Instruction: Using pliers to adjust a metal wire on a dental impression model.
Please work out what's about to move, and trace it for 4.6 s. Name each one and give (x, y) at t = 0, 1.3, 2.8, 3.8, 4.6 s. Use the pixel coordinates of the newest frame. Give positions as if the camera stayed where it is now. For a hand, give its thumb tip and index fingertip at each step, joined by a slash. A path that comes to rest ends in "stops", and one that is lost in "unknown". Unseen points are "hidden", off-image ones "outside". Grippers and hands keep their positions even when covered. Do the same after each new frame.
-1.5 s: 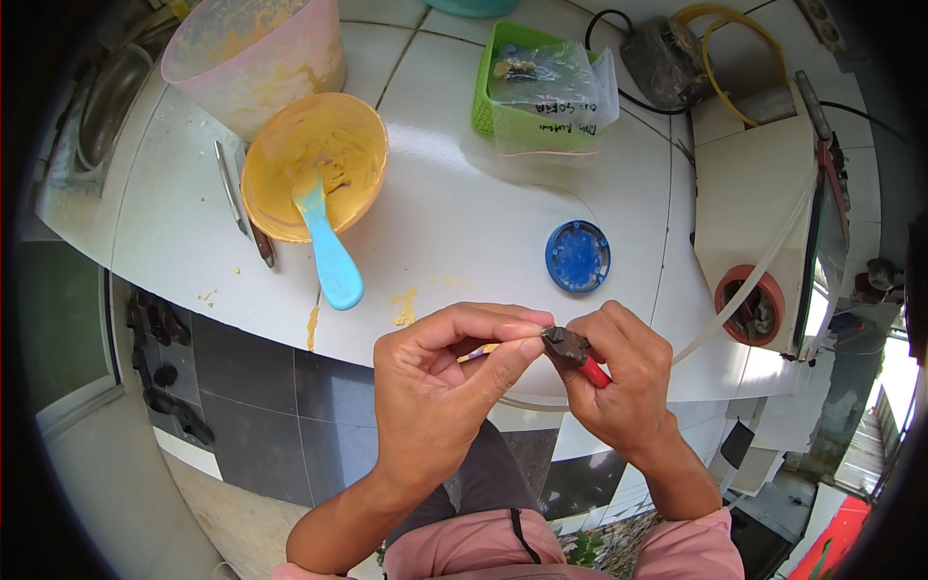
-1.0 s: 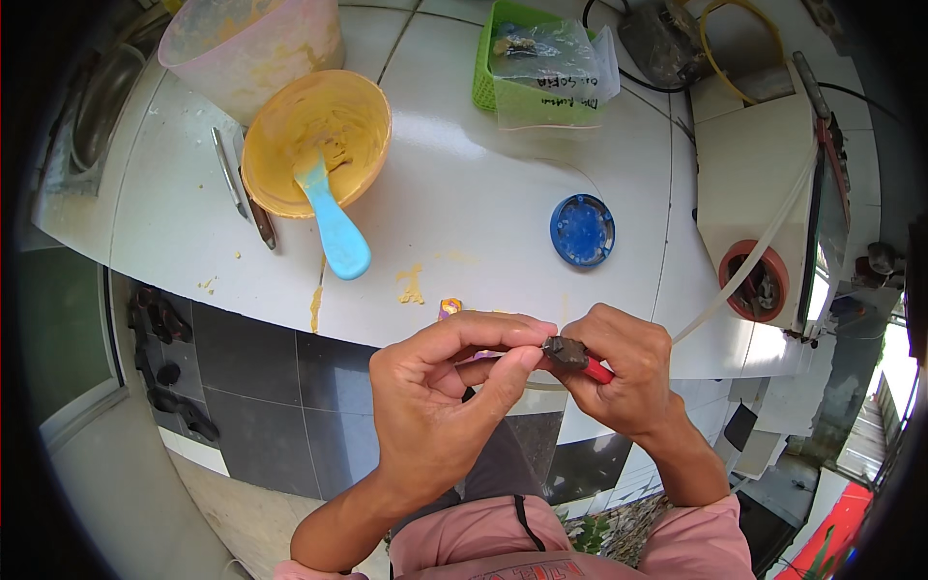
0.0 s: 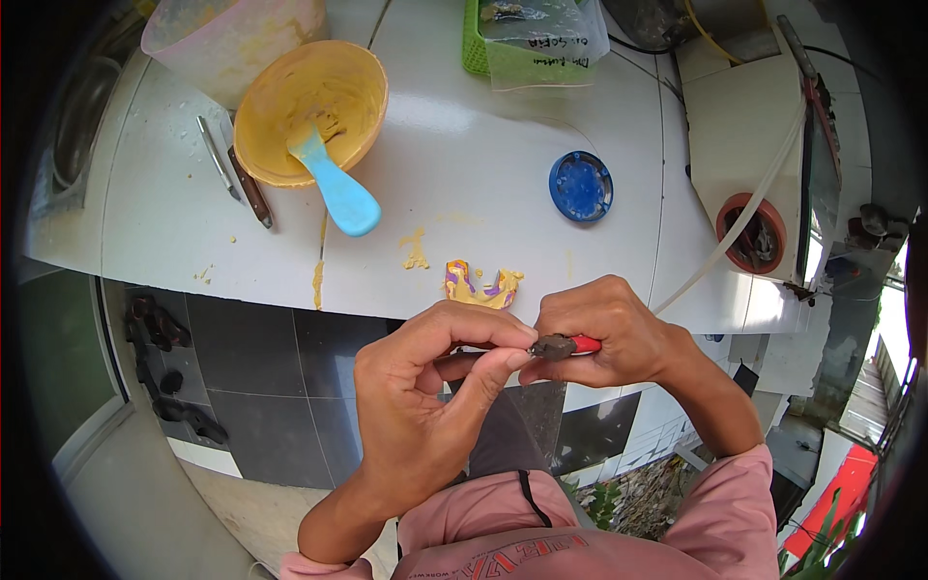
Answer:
red-handled cutting pliers: (567, 347) (596, 242) stops
short piece of thin metal wire: (531, 352) (535, 387) (524, 299) stops
left hand: (525, 352)/(517, 332) (528, 398)/(526, 383) (473, 359)/(459, 342) (477, 359)/(465, 342) unknown
right hand: (535, 385)/(544, 357) (537, 395)/(542, 379) (532, 306)/(531, 293) (537, 305)/(533, 287) (535, 313)/(528, 298)

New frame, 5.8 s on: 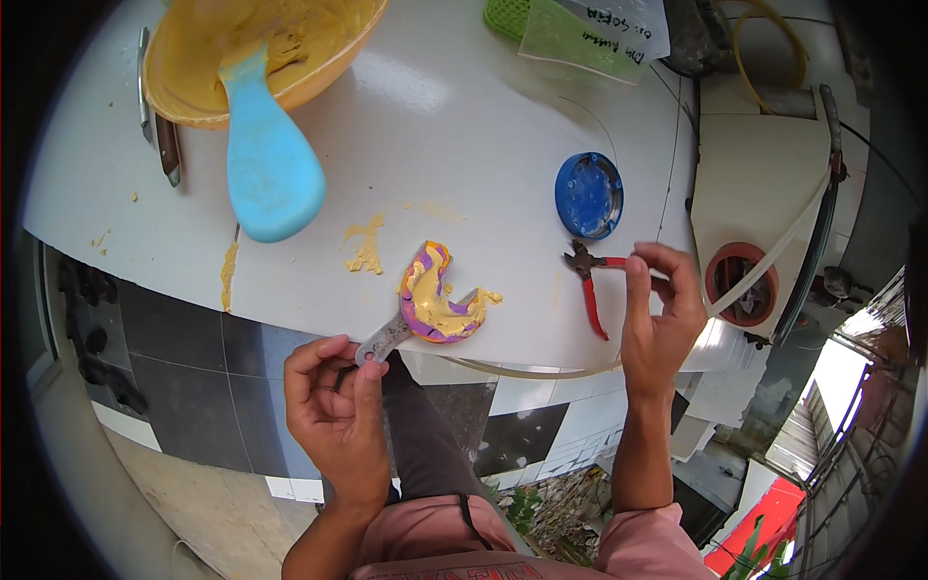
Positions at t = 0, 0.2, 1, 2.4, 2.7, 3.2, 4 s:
round blue wire spool: (589, 196) (589, 196) (548, 402) (518, 384) stops
left hand: (376, 365)/(341, 337) (369, 377)/(323, 353) (539, 408)/(522, 371) (525, 405)/(517, 371) stops
right hand: (626, 259)/(634, 251) (630, 151)/(632, 138) (535, 352)/(530, 333) (521, 354)/(529, 340) stops

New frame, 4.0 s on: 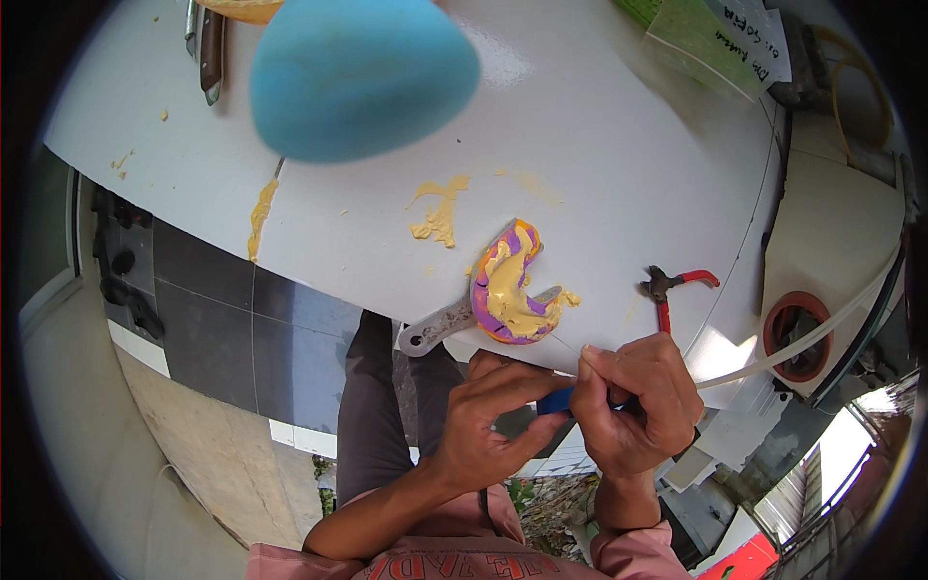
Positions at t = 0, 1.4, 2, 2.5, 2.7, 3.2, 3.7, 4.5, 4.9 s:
red-handled cutting pliers: (667, 289) (667, 289) (667, 289) (667, 289) (667, 289) (667, 289) (667, 289) (664, 291) (773, 267)
round blue wire spool: (560, 400) (559, 401) (568, 413) (560, 415) (562, 420) (594, 482) (670, 451) (694, 182) (736, 185)
short piece of thin metal wire: (567, 344) (568, 345) (588, 364) (592, 360) (584, 363) (584, 426) hidden hidden hidden
left hand: (561, 421)/(564, 380) (564, 421)/(562, 380) (564, 429)/(570, 391) (555, 430)/(548, 398) (561, 431)/(548, 379) (556, 440)/(564, 425) (704, 383)/(719, 357) (772, 97)/(764, 88) (788, 140)/(769, 129)
right hand: (577, 365)/(591, 353) (578, 367)/(592, 352) (595, 382)/(611, 378) (606, 379)/(618, 366) (597, 379)/(612, 369) (593, 427)/(603, 423) (707, 368)/(721, 354) (656, 340)/(688, 274) (749, 255)/(747, 249)

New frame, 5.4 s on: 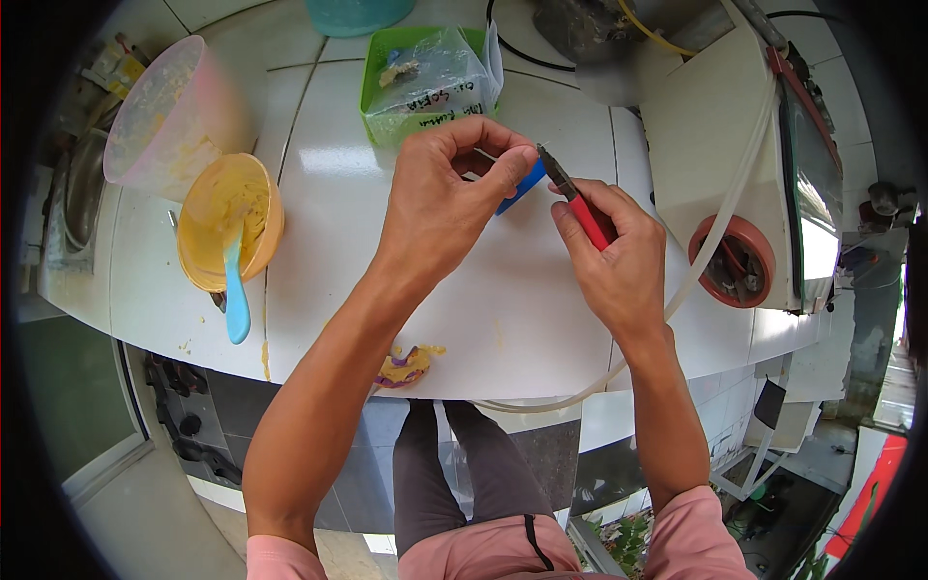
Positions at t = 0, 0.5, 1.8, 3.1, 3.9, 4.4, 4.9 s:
red-handled cutting pliers: (576, 202) (574, 197) (592, 160) (523, 374) (550, 384) (561, 391) (564, 398)
round blue wire spool: (522, 184) (517, 193) (558, 159) (540, 122) stops
short piece of thin metal wire: hidden hidden hidden (483, 342) (508, 360) (517, 371) (519, 385)
left hand: (532, 152)/(524, 158) (531, 146)/(513, 152) (502, 168)/(489, 161) (454, 338)/(473, 328) (485, 368)/(483, 355) (497, 377)/(495, 365) (503, 394)/(499, 371)
right hand: (559, 212)/(564, 190) (570, 205)/(585, 196) (593, 158)/(602, 138) (485, 381)/(516, 348) (511, 390)/(540, 356) (516, 401)/(547, 360) (526, 405)/(557, 370)

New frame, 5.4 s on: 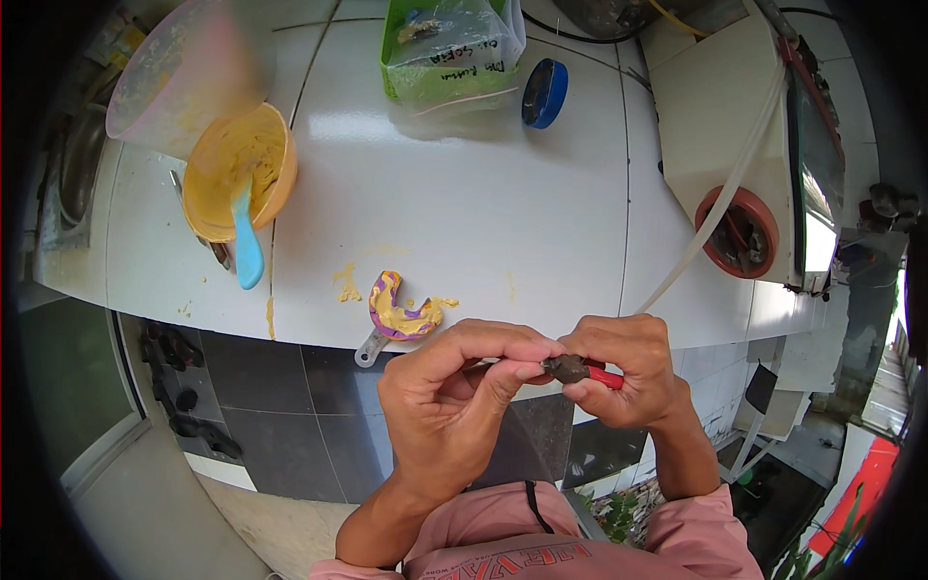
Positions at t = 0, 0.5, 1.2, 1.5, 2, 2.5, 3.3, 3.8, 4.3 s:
red-handled cutting pliers: (583, 371) (556, 356) (548, 237) stops
short piece of thin metal wire: (544, 364) (516, 334) (502, 350) (506, 382) (450, 319) (451, 315) (454, 314) (463, 322) (460, 323)
left hand: (537, 361)/(529, 348) (505, 336)/(497, 326) (485, 354)/(500, 355) (492, 380)/(509, 383) (543, 403)/(531, 346) (543, 396)/(532, 340) (545, 393)/(531, 338) (542, 396)/(537, 351) (543, 397)/(537, 353)
right hand: (551, 388)/(561, 352) (536, 373)/(527, 361) (514, 362)/(515, 344) (513, 393)/(509, 380) (465, 318)/(456, 308) (464, 314)/(454, 306) (468, 315)/(456, 307) (478, 325)/(462, 315) (474, 328)/(456, 315)

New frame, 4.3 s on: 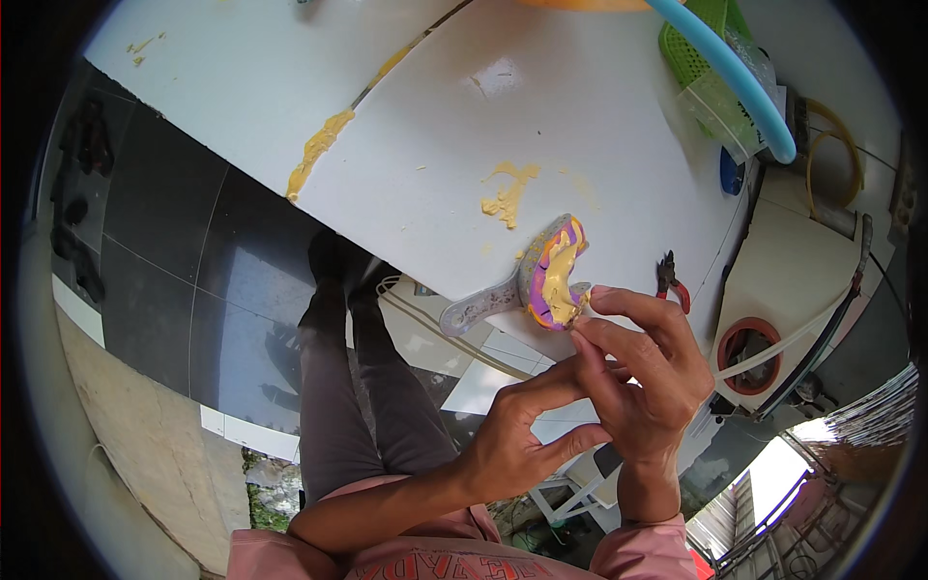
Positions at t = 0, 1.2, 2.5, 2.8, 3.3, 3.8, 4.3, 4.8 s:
red-handled cutting pliers: (671, 283) (671, 283) (655, 288) (676, 311) (684, 306) (698, 298) (708, 283) (664, 223)
dental impression tray with yellow plaster: (551, 281) (554, 280) (540, 299) stops
round blue wire spool: (732, 173) (732, 173) (732, 173) (732, 173) (705, 223) (709, 213) (703, 205) (695, 195)
left hand: (608, 439)/(607, 388) (606, 438)/(605, 386) (742, 138)/(746, 142) (723, 125)/(723, 124) (716, 180)/(722, 166) (670, 178)/(665, 166) (659, 146)/(658, 140) (641, 155)/(648, 136)
right hand: (575, 337)/(586, 320) (582, 331)/(582, 313) (655, 318)/(665, 291) (673, 345)/(664, 302) (691, 328)/(666, 283) (701, 319)/(681, 274) (680, 281)/(673, 283) (669, 234)/(647, 240)

